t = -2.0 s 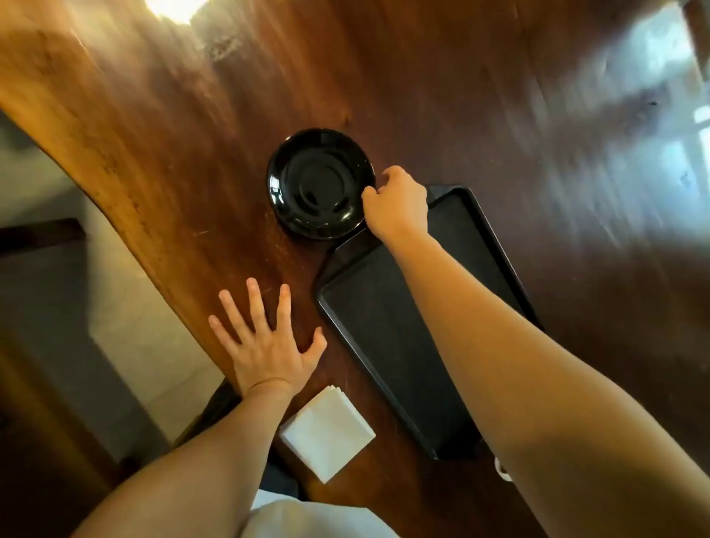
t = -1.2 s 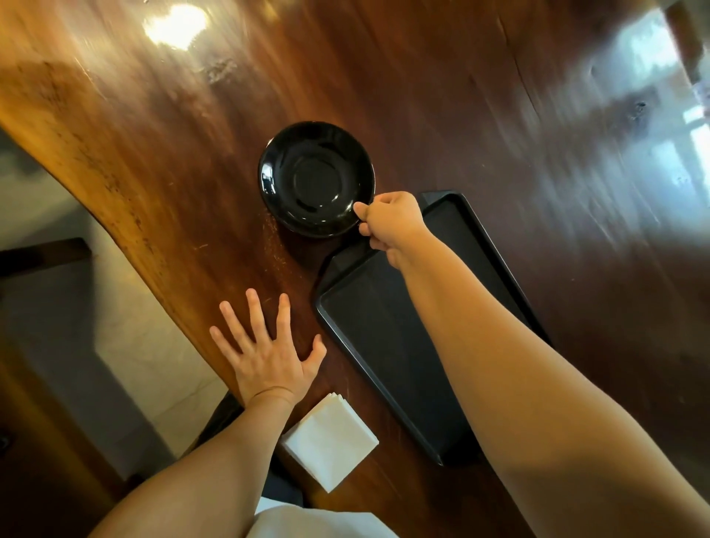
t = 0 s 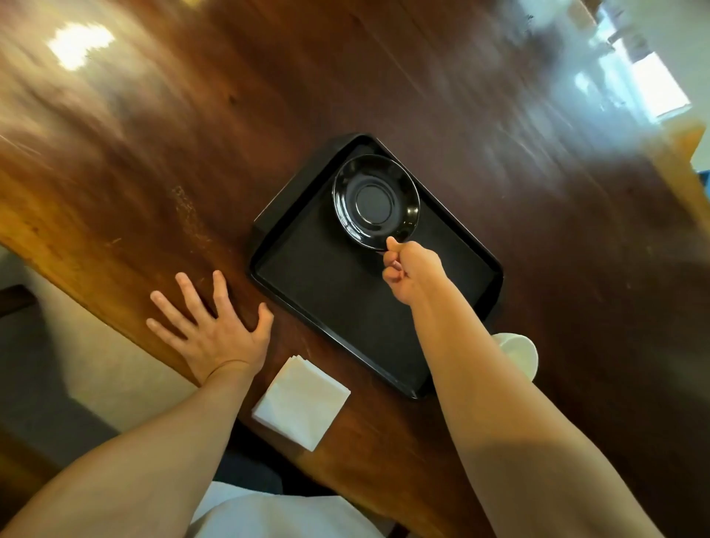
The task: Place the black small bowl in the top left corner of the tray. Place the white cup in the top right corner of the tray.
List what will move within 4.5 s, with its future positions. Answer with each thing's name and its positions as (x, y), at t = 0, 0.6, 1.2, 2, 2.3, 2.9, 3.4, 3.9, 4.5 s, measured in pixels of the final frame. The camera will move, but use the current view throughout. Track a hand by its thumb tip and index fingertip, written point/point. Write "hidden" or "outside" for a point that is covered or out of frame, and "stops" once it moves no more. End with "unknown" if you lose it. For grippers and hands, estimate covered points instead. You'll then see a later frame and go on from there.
white cup: (517, 356) (517, 356) (517, 356) (517, 356) (517, 356) (508, 362) (510, 363) (528, 357) (496, 309)
right hand: (392, 256)/(385, 248) (379, 255)/(377, 246) (368, 242)/(371, 243) (435, 334)/(430, 333) (475, 376)/(468, 374) (494, 377)/(485, 383) (494, 373)/(479, 371) (507, 375)/(499, 371) (478, 329)/(473, 328)

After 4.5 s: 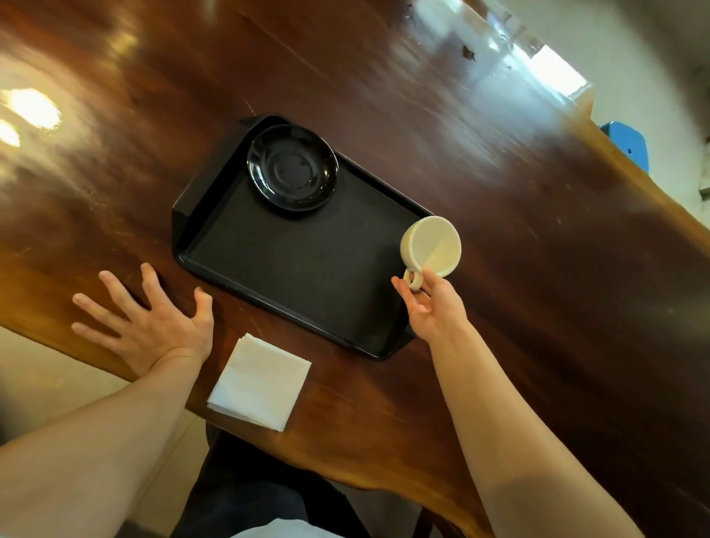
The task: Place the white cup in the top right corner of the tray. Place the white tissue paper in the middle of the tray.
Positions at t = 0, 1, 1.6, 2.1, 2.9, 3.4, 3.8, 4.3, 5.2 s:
white cup: (430, 249) (407, 231) stops
folded white tissue paper: (260, 383) (260, 383) (260, 383) (260, 383) (255, 385) (256, 388) (263, 382) (273, 356) (311, 276)
right hand: (416, 268)/(417, 275) (393, 249)/(392, 255) (392, 262)/(396, 271) (299, 328)/(300, 325) (254, 368)/(268, 335) (256, 372)/(273, 344) (262, 367)/(270, 357) (283, 354)/(280, 322) (316, 294)/(328, 268)

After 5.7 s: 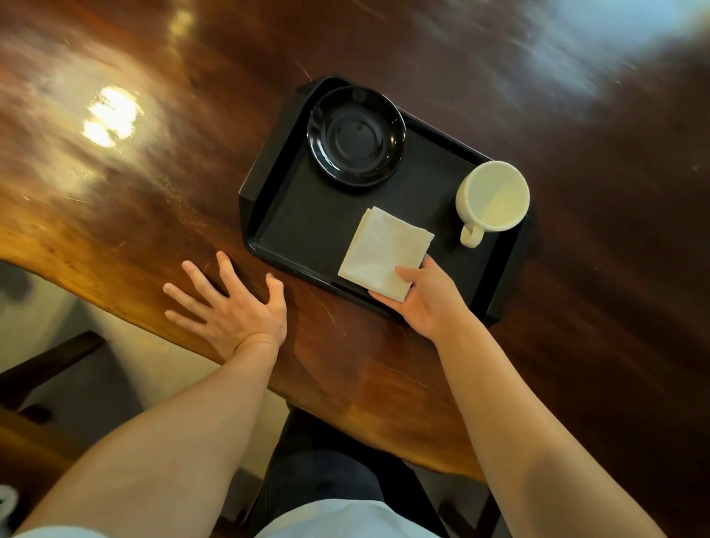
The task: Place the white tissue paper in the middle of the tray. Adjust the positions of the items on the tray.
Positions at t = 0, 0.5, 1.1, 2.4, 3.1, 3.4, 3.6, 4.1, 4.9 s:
white cup: (493, 199) (493, 199) (493, 199) (493, 199) (493, 198) (491, 196) (496, 195) (511, 189) (509, 190)
left hand: (270, 278)/(219, 261) (270, 279)/(219, 262) (267, 280)/(219, 261) (349, 311)/(288, 288) stops
right hand: (393, 273)/(405, 246) (396, 266)/(409, 256) (400, 284)/(414, 276) (464, 304)/(474, 297) (475, 240)/(479, 242) (466, 233)/(458, 236) (469, 231)/(462, 234) (485, 224)/(480, 227) (422, 226)/(418, 229)

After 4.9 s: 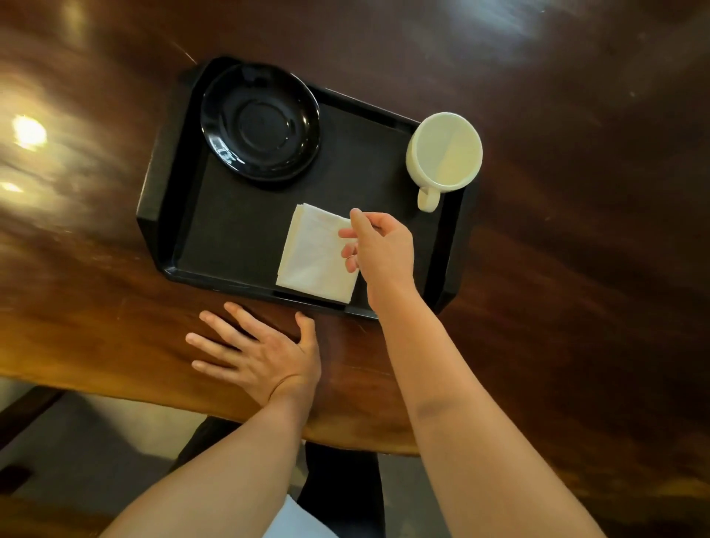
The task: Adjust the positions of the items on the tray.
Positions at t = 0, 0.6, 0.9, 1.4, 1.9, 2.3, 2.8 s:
folded white tissue paper: (319, 254) (319, 254) (319, 254) (319, 254) (323, 252) (322, 252) (330, 237)
right hand: (356, 213)/(353, 216) (289, 178)/(285, 186) (287, 176)/(284, 185) (299, 166)/(299, 180) (350, 244)/(357, 214) (356, 238)/(356, 222) (372, 239)/(375, 228)

